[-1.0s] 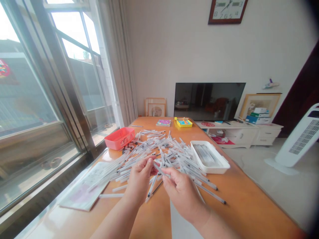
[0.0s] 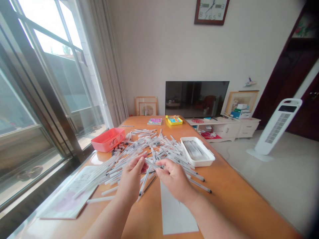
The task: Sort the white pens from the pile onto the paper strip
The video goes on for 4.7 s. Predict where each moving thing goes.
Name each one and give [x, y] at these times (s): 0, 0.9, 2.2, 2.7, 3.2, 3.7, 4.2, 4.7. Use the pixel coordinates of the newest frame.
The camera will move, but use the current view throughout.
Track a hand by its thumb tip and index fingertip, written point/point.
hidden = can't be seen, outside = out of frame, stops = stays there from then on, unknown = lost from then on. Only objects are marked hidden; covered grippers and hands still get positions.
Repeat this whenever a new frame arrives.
white gel pen: [154, 165] [156, 159] [195, 145] [200, 148] [194, 149] hidden hidden hidden
left hand: [145, 158]/[147, 156] [142, 157]/[143, 156] [141, 155]/[143, 158] [138, 154]/[140, 156] [132, 152]/[134, 155] [126, 151]/[128, 153] [123, 153]/[124, 155] [142, 175]/[141, 177]
right hand: [158, 170]/[156, 167] [169, 158]/[168, 161] [199, 148]/[200, 147] [206, 149]/[204, 148] [206, 156]/[198, 152] [196, 153]/[192, 149] [167, 171]/[164, 173] [170, 170]/[168, 171]

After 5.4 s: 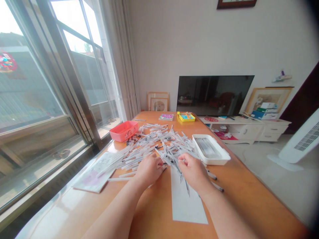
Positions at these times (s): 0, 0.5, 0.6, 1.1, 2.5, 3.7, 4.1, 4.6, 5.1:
white gel pen with translucent barrel: hidden hidden hidden hidden [137, 162] [147, 160] [154, 153] hidden hidden
thin black ink refill: hidden hidden hidden hidden hidden [157, 188] [158, 183] [167, 178] [168, 176]
left hand: [161, 167]/[162, 167] [162, 164]/[165, 161] [163, 164]/[166, 160] [162, 166]/[168, 164] [145, 161]/[145, 160] [148, 146]/[151, 151] [159, 152]/[160, 159] [160, 181]/[161, 180] [160, 178]/[159, 181]
right hand: [182, 162]/[180, 162] [181, 164]/[179, 163] [180, 165]/[178, 163] [183, 162]/[181, 162] [182, 162]/[179, 162] [166, 181]/[162, 183] [167, 179]/[162, 180] [176, 168]/[171, 166] [175, 168]/[168, 165]

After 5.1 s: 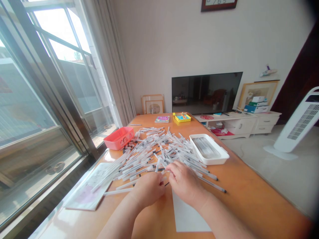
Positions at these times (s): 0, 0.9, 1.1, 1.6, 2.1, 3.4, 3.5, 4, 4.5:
white gel pen with translucent barrel: hidden [153, 160] [158, 164] [160, 169] [163, 168] [133, 158] [132, 157] [128, 157] [135, 159]
thin black ink refill: [167, 184] [184, 154] [185, 153] [179, 159] [174, 163] hidden hidden hidden hidden
left hand: [159, 186]/[159, 189] [160, 160]/[161, 167] [166, 162]/[166, 167] [169, 166]/[169, 170] [170, 167]/[171, 170] [143, 153]/[144, 154] [141, 152]/[141, 153] [137, 151]/[137, 152] [142, 152]/[143, 154]
right hand: [174, 174]/[167, 172] [185, 152]/[182, 152] [186, 152]/[184, 151] [181, 155]/[179, 155] [175, 159]/[175, 155] [163, 178]/[160, 180] [160, 179]/[157, 182] [140, 175]/[142, 174] [153, 166]/[151, 165]

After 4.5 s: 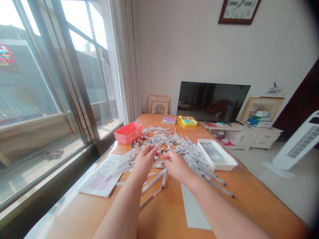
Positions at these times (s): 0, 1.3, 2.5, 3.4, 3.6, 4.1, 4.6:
white gel pen with translucent barrel: [151, 153] [173, 161] [175, 165] [175, 165] [175, 165] [178, 164] [180, 163]
small pen tip: [164, 153] [181, 158] [182, 161] hidden hidden hidden hidden
left hand: [159, 147]/[158, 149] [182, 160]/[182, 163] [182, 164]/[181, 169] [182, 166]/[181, 170] [182, 166]/[181, 169] [179, 167]/[178, 171] [180, 165]/[178, 175]
right hand: [166, 162]/[163, 161] [183, 159]/[181, 158] [185, 157]/[188, 168] [184, 157]/[189, 169] [184, 158]/[189, 169] [186, 155]/[191, 166] [188, 154]/[192, 165]

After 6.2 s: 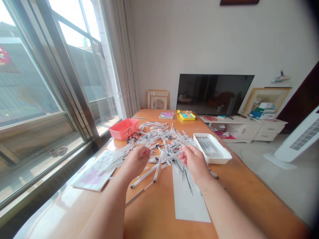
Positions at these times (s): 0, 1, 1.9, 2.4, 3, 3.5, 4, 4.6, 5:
white gel pen with translucent barrel: [172, 157] [175, 154] [168, 151] [172, 150] [169, 151] [162, 155] [160, 158] stops
clear pen cap: hidden hidden [149, 148] [154, 148] [157, 149] [154, 151] hidden hidden hidden
left hand: [150, 155]/[151, 155] [152, 161]/[154, 160] [152, 146]/[151, 147] [158, 151]/[155, 149] [156, 148]/[157, 150] [154, 145]/[156, 146] stops
right hand: [183, 145]/[180, 151] [187, 145]/[184, 149] [179, 148]/[179, 151] [183, 146]/[184, 149] [180, 149]/[181, 152] [166, 158]/[165, 156] [163, 164]/[159, 160] stops

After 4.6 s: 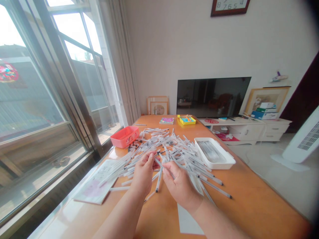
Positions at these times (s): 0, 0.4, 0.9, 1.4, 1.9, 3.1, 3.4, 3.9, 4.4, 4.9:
white gel pen with translucent barrel: [161, 165] [161, 165] [163, 160] [165, 156] [178, 153] [207, 148] hidden hidden hidden hidden
left hand: [156, 154]/[157, 153] [155, 154]/[156, 152] [152, 154]/[152, 149] [154, 154]/[153, 151] [164, 159]/[163, 159] [147, 149]/[146, 152] [145, 149]/[143, 151] [140, 149]/[139, 150] [137, 149]/[137, 149] [159, 165]/[156, 168]
right hand: [166, 172]/[161, 168] [165, 171]/[161, 167] [177, 156]/[171, 159] [178, 159]/[177, 159] [182, 153]/[181, 153] [208, 149]/[208, 151] [205, 146]/[203, 148] [173, 171]/[170, 173] [166, 176]/[166, 176] [169, 180]/[169, 180]

